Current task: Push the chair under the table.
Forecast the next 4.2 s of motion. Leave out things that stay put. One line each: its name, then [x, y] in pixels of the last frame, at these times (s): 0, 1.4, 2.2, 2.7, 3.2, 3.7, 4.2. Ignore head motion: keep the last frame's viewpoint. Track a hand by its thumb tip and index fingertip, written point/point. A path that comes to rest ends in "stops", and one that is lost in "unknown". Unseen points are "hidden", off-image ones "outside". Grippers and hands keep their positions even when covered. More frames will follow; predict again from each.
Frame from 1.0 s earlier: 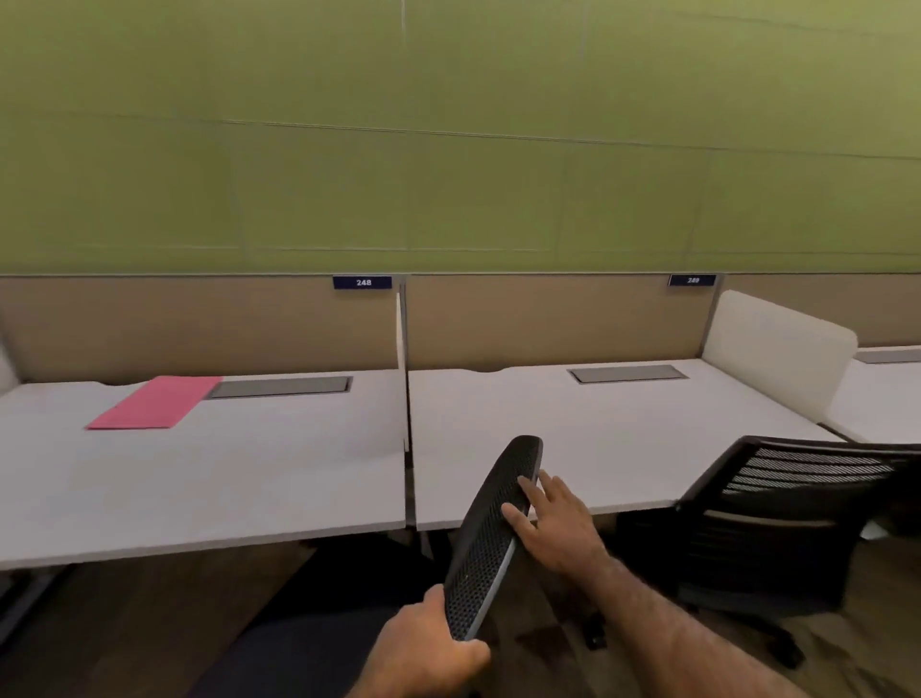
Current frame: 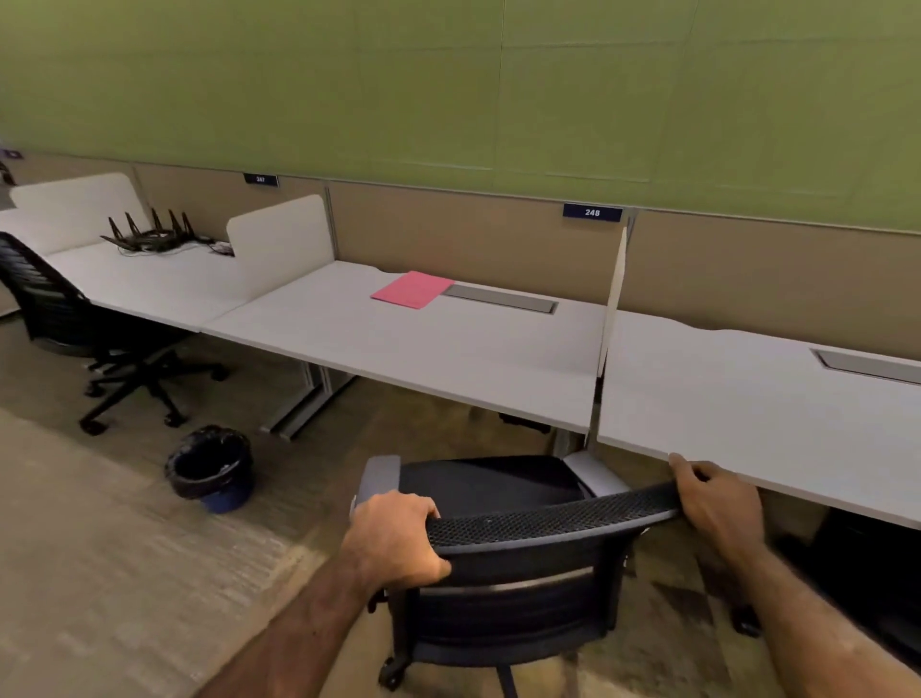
black mesh-back office chair: [511, 568] [258, 461] [269, 388] [264, 360] [278, 345] [289, 339] [275, 339]
left hand: [455, 562]/[438, 525] [149, 380]/[137, 366] [218, 309]/[214, 310] [238, 280]/[241, 287] [248, 264]/[244, 274] [255, 261]/[250, 270] [259, 272]/[263, 272]
right hand: [675, 453]/[678, 473] [319, 427]/[356, 406] [316, 336]/[355, 340] [322, 311]/[367, 328] [345, 296]/[378, 315] [359, 291]/[388, 309] [336, 288]/[367, 293]

